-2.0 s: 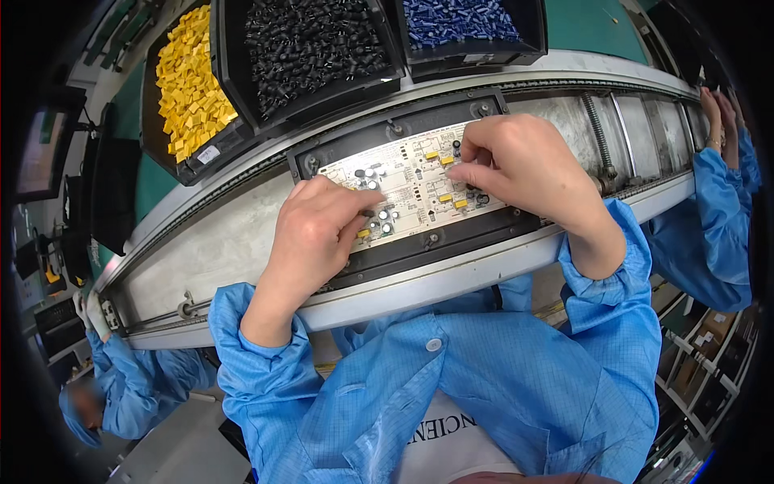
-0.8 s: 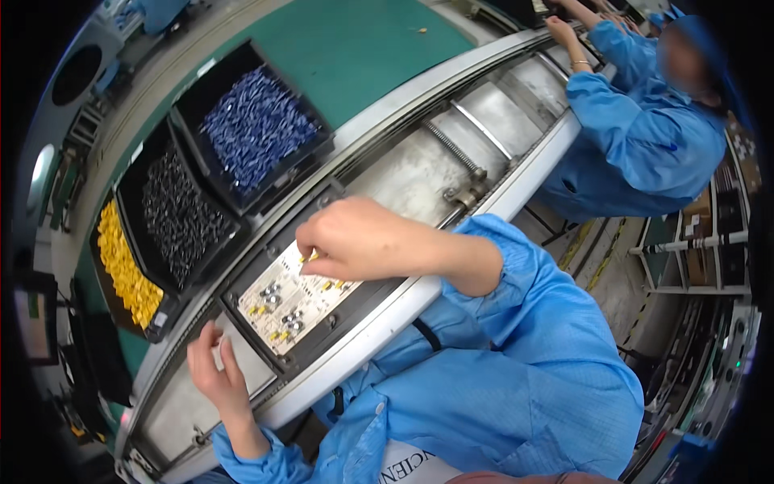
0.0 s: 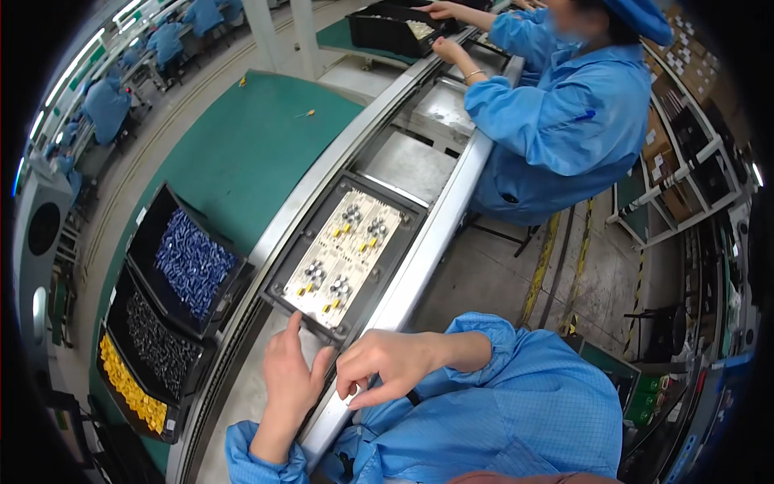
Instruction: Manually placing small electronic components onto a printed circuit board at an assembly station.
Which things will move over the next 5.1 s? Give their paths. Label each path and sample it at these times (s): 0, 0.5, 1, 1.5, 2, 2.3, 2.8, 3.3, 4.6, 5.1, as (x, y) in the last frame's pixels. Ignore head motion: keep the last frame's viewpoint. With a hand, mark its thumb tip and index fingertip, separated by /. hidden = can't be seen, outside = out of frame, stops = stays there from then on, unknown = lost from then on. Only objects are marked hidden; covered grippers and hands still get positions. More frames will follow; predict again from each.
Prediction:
black carrier with circuit board: (342, 257) (379, 147) (379, 147) (379, 147) (379, 147) (379, 147) (379, 147) (379, 147) hidden hidden
left hand: (328, 352)/(295, 314) (308, 362)/(276, 323) (253, 402)/(234, 381) (249, 394)/(236, 373) (238, 390)/(236, 378) (233, 395)/(226, 380) (236, 417)/(218, 399) (221, 432)/(209, 419) (207, 434)/(199, 428) outside
right hand: (356, 406)/(350, 396) (342, 375)/(342, 373) (323, 375)/(328, 374) (298, 379)/(304, 379) (280, 385)/(285, 385) (256, 401)/(258, 398) (233, 421)/(235, 419) (248, 436)/(249, 431) (244, 427)/(251, 420) (244, 419)/(249, 414)

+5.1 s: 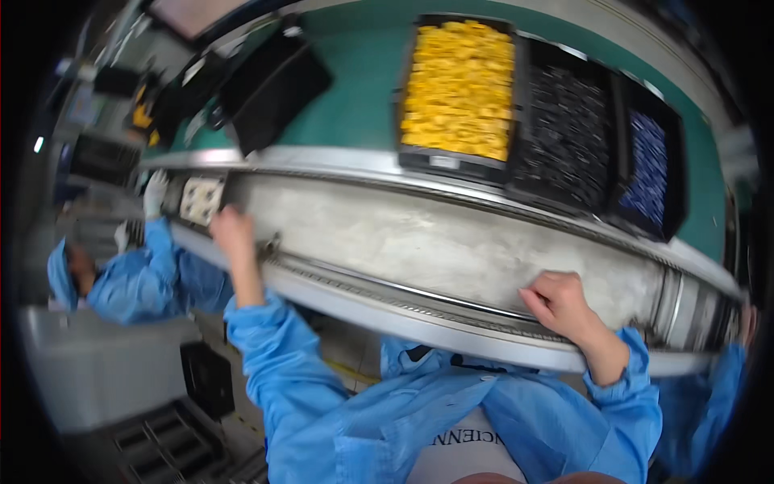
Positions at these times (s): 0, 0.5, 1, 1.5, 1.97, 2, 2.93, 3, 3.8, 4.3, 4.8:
black carrier with circuit board: (201, 200) (219, 207) (390, 255) (434, 249) stops
bin of yellow components: (458, 93) (458, 93) (458, 93) (442, 86) (433, 81) (433, 81) (443, 78) (442, 76) (426, 74) (423, 82) (423, 82)
bin of blue components: (649, 166) (649, 166) (649, 166) (637, 164) (630, 152) (630, 151) (639, 159) stops
bin of black components: (566, 133) (566, 133) (566, 133) (566, 133) (548, 124) (548, 124) (560, 119) (556, 117) (561, 133) stops
left hand: (241, 218)/(233, 210) (246, 218)/(238, 221) (427, 283)/(416, 279) (391, 95)/(375, 79) (380, 91)/(378, 82) (380, 91)/(378, 82) (389, 88)/(385, 77) (391, 86)/(385, 75) (374, 84)/(362, 69) (445, 108)/(454, 100) (441, 107)/(437, 93)
right hand: (523, 293)/(534, 300) (592, 231)/(593, 237) (629, 191)/(630, 185) (668, 192)/(690, 186) (670, 186)/(679, 179) (670, 186)/(680, 179) (523, 191)/(548, 141) (523, 186)/(548, 136) (614, 157)/(628, 139) (608, 164)/(610, 158) (626, 157)/(628, 150)

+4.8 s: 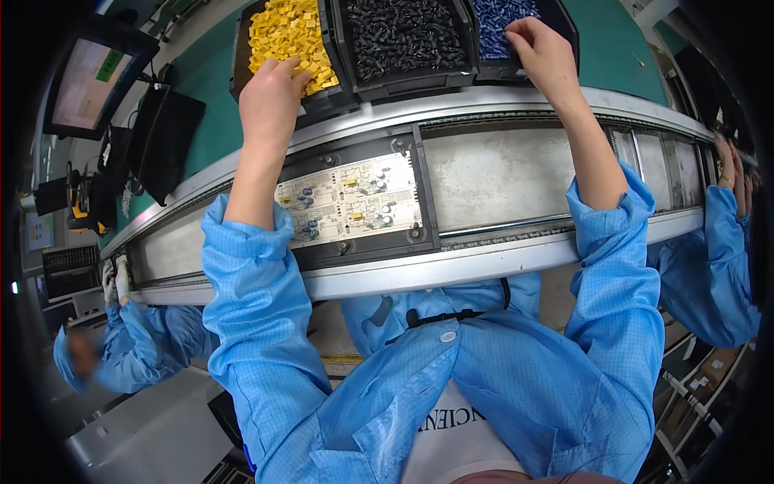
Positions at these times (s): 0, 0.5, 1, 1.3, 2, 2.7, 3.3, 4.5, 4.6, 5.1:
yellow box capacitor: hidden (355, 168) (365, 182) (367, 182) stops
small blue capacitor: hidden hidden hidden hidden (429, 152) (417, 162) (405, 173) (397, 175) stops
left hand: (303, 73)/(295, 63) (352, 174)/(354, 163) (357, 189)/(358, 178) (360, 188)/(361, 180) (301, 101)/(297, 90) (284, 126)/(284, 116) (286, 135)/(292, 115) (274, 143)/(278, 125) stops
right hand: (511, 33)/(511, 27) (444, 168)/(430, 162) (447, 172)/(435, 165) (444, 177)/(433, 168) (438, 159)/(426, 152) (427, 168)/(417, 165) (425, 177)/(425, 171) (418, 179)/(415, 172) stops

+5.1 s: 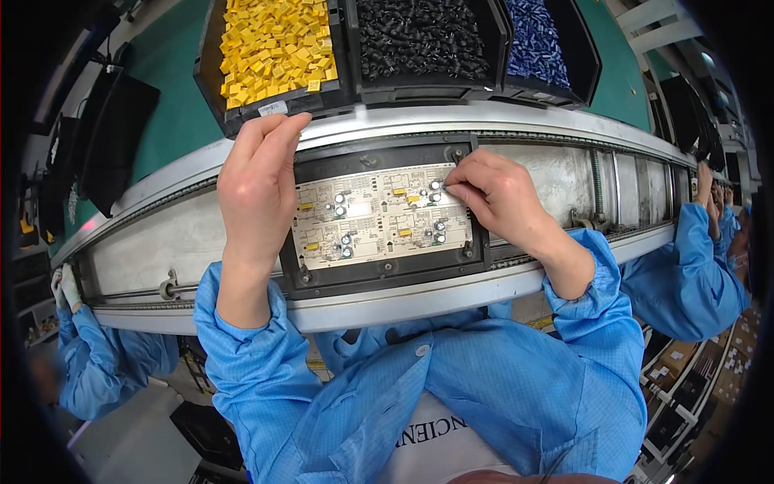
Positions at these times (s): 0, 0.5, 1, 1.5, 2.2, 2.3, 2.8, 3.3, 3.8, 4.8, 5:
yellow box capacitor: hidden hidden (391, 196) hidden hidden hidden (434, 238) stops
small blue capacitor: (444, 185) (447, 187) (460, 187) stops
small blue capacitor: hidden hidden hidden hidden hidden hidden (499, 180) (481, 178) (495, 206) (465, 224) (463, 224)
left hand: (293, 139)/(304, 117) (300, 142)/(310, 120) (363, 199)/(385, 184) (409, 233)/(422, 229) (403, 236)/(409, 228) (403, 235)/(407, 229) (275, 84)/(274, 74) (254, 64)/(251, 58) (274, 96)/(270, 81) (249, 117)/(253, 101) (251, 119)/(254, 104)
right hand: (457, 188)/(454, 182) (458, 189)/(454, 177) (512, 59)/(511, 51) (533, 54)/(529, 49) (528, 138)/(518, 127) (525, 142)/(514, 130) (494, 177)/(481, 181) (480, 174)/(469, 172) (499, 202)/(492, 193) (478, 228)/(475, 221) (475, 226)/(472, 218)

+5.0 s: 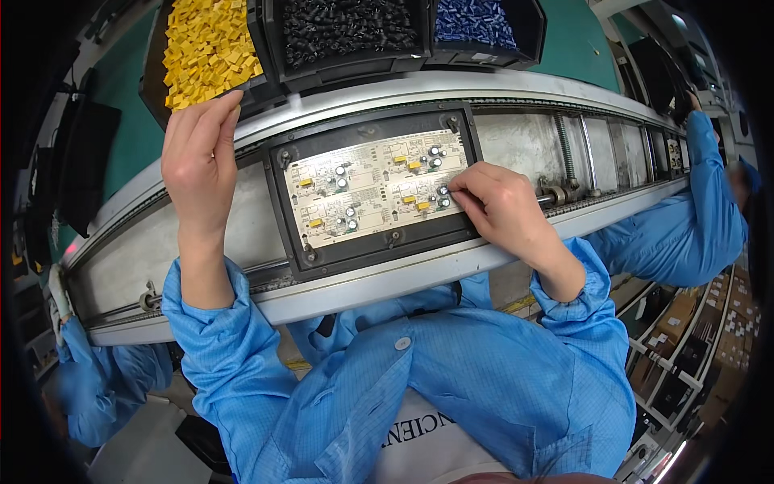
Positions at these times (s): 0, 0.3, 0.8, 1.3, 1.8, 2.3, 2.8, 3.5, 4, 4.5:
yellow box capacitor: hidden hidden (289, 138) (323, 176) (325, 184) stops
small blue capacitor: hidden hidden hidden hidden hidden hidden hidden (452, 143) (356, 175) (341, 171)
left hand: (235, 110)/(238, 95) (254, 124)/(257, 109) (284, 145)/(283, 136) (317, 180)/(313, 173) (318, 189)/(315, 183) (309, 185)/(314, 181) (205, 88)/(204, 75) (217, 104)/(222, 82) (258, 138)/(259, 121) unknown
right hand: (462, 193)/(458, 186) (462, 196)/(460, 184) (487, 76)/(484, 70) (448, 34)/(452, 36) (442, 35)/(448, 36) (471, 85)/(459, 87) (495, 106)/(484, 107) (451, 141)/(443, 137) (384, 175)/(377, 167) (374, 169)/(371, 163)

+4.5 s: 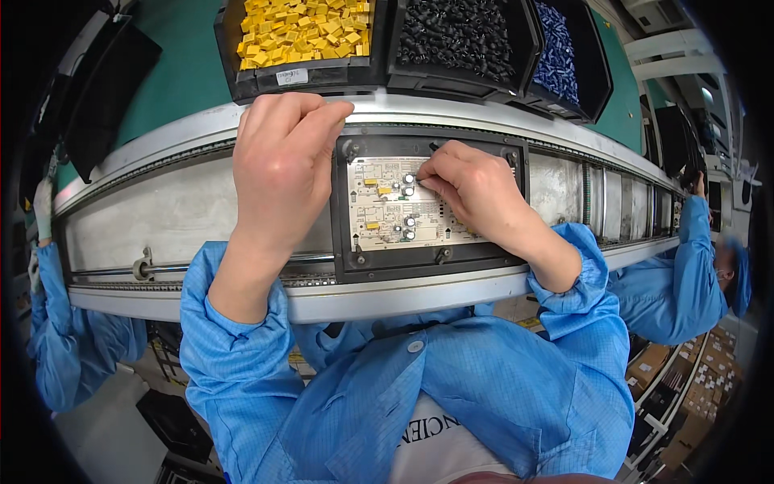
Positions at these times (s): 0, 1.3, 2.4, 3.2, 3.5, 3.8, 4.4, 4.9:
yellow box capacitor: hidden (399, 207) (411, 183) (427, 149) (415, 152) (394, 199) (382, 234) (384, 234)
small blue capacitor: hidden hidden hidden hidden hidden (551, 171) (543, 188) (535, 184)
right hand: (430, 181)/(429, 175) (534, 62)/(535, 61) (539, 156)/(535, 156) (557, 149)/(552, 156) (559, 166)/(555, 169) (557, 168)/(552, 175) (542, 196)/(543, 195) (538, 193)/(536, 192)

